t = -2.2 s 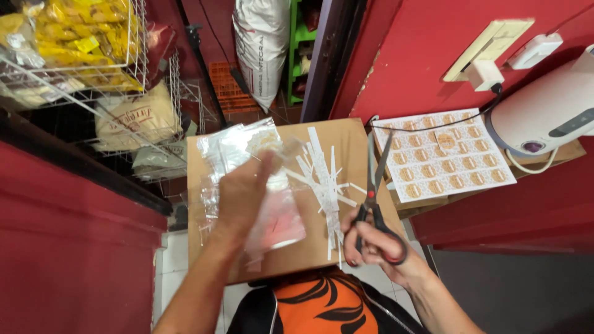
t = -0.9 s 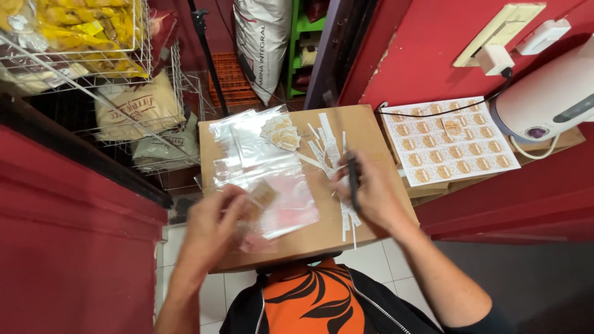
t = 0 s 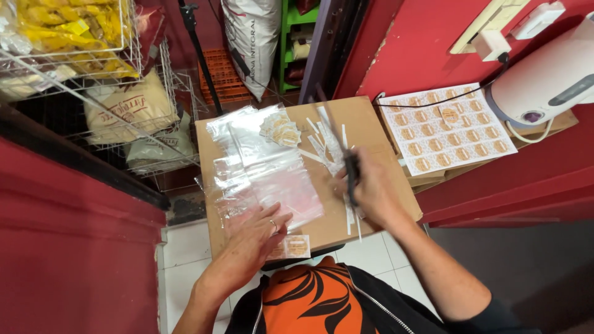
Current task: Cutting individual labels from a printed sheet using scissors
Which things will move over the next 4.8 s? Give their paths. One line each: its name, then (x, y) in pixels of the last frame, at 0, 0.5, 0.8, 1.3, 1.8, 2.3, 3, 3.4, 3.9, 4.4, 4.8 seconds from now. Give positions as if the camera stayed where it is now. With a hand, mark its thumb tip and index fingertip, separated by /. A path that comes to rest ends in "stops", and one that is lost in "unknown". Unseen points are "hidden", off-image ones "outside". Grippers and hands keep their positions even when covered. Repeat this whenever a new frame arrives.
black and red scissors: (348, 158) (328, 161) (322, 167) (361, 154) (340, 200) (342, 192) (342, 193) (343, 192) (341, 195) (341, 198) (350, 190)
orange and white label piece: (290, 247) (291, 247) (310, 236) (295, 221) (300, 148) (313, 158) (314, 161) (314, 161) (313, 163) (315, 165) (309, 155)
left hand: (283, 240)/(290, 220) (286, 240)/(291, 224) (304, 228)/(309, 214) (281, 217)/(281, 215) (290, 138)/(291, 137) (305, 149)/(304, 148) (305, 152)/(304, 148) (306, 152)/(305, 149) (304, 154)/(305, 150) (304, 157)/(305, 154) (301, 150)/(301, 142)
right hand: (330, 184)/(342, 164) (327, 189)/(339, 162) (325, 198)/(334, 170) (340, 176)/(352, 164) (341, 230)/(337, 239) (339, 223)/(340, 235) (338, 224)/(337, 235) (339, 225)/(338, 234) (334, 227)/(337, 235) (334, 232)/(337, 237) (356, 205)/(338, 228)

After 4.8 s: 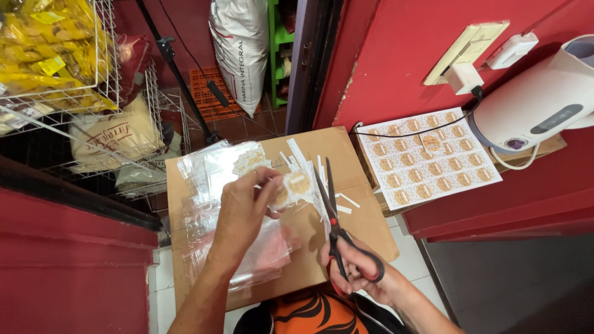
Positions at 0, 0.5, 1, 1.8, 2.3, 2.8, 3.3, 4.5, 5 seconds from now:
black and red scissors: (334, 222) (333, 218) (324, 228) (325, 223) (325, 223) (325, 224) (324, 224) (343, 201) (372, 193)
orange and white label piece: (291, 188) (287, 165) (301, 182) (309, 190) (309, 191) (309, 192) (309, 192) (304, 199) (317, 222)
left hand: (282, 185)/(283, 175) (271, 181)/(268, 162) (293, 192)/(291, 173) (303, 199)/(300, 184) (304, 201)/(300, 185) (304, 202)/(301, 186) (304, 202)/(301, 187) (298, 209)/(295, 191) (312, 231)/(309, 228)
right hand: (340, 239)/(323, 261) (348, 220)/(323, 258) (320, 266)/(316, 270) (321, 258)/(316, 267) (321, 259)/(317, 268) (322, 259)/(315, 266) (317, 257)/(318, 269) (336, 232)/(328, 242) (330, 228)/(339, 210)

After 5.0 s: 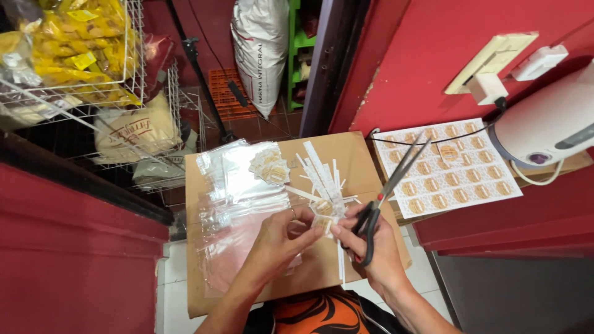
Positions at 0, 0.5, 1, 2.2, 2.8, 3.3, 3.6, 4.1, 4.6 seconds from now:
black and red scissors: (381, 198) (391, 195) (401, 198) (337, 233) (336, 234) (334, 233) (338, 229) (350, 220) (394, 208)
orange and white label piece: (324, 225) (259, 152) hidden hidden hidden hidden hidden hidden hidden
single orange and white label: (322, 206) (322, 206) (321, 205) (324, 201) (322, 201) (322, 201) (312, 201) (267, 163) hidden
pile of white paper scraps: (329, 189) (329, 189) (329, 189) (329, 189) (329, 189) (329, 189) (329, 189) (329, 189) (341, 200)
left hand: (319, 234)/(316, 230) (256, 166)/(255, 152) (313, 208)/(317, 197) (315, 204)/(311, 202) (314, 204)/(310, 202) (314, 206)/(311, 202) (304, 203)/(300, 196) (277, 180)/(259, 154) (314, 199)/(337, 177)
right hand: (337, 231)/(346, 214) (358, 228)/(361, 220) (367, 231)/(369, 221) (330, 270)/(327, 274) (327, 267)/(326, 273) (323, 268)/(328, 272) (329, 263)/(334, 274) (389, 209)/(343, 255) (437, 205)/(393, 246)

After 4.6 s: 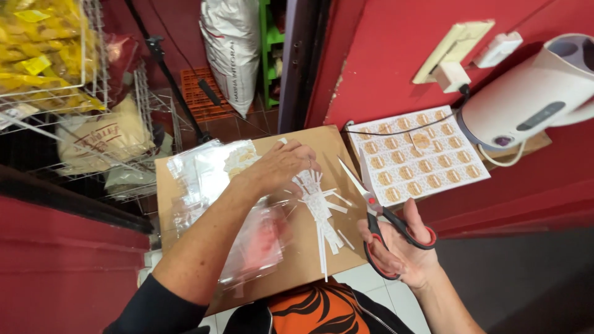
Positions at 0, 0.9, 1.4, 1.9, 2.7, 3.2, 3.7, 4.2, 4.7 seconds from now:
black and red scissors: (372, 201) (328, 224) (366, 237) (329, 238) (224, 207) (236, 214) (231, 213) stops
pile of white paper scraps: (316, 197) (321, 191) (321, 191) (321, 191) (319, 192) (332, 214) (335, 196) (331, 194) (331, 189)
left hand: (296, 197)/(317, 174) (326, 201)/(329, 201) (297, 189)/(283, 195) (332, 251)/(330, 232) (238, 211)/(233, 222) (244, 217)/(230, 232) (241, 219)/(221, 227) (295, 190)/(287, 168) (301, 196)/(301, 168)
right hand: (413, 196)/(373, 239) (363, 239)/(319, 275) (396, 275)/(366, 286) (327, 246)/(312, 241) (292, 239)/(291, 213) (285, 199)/(290, 160) (285, 212)/(281, 180) (322, 210)/(355, 172) (328, 194)/(339, 167)

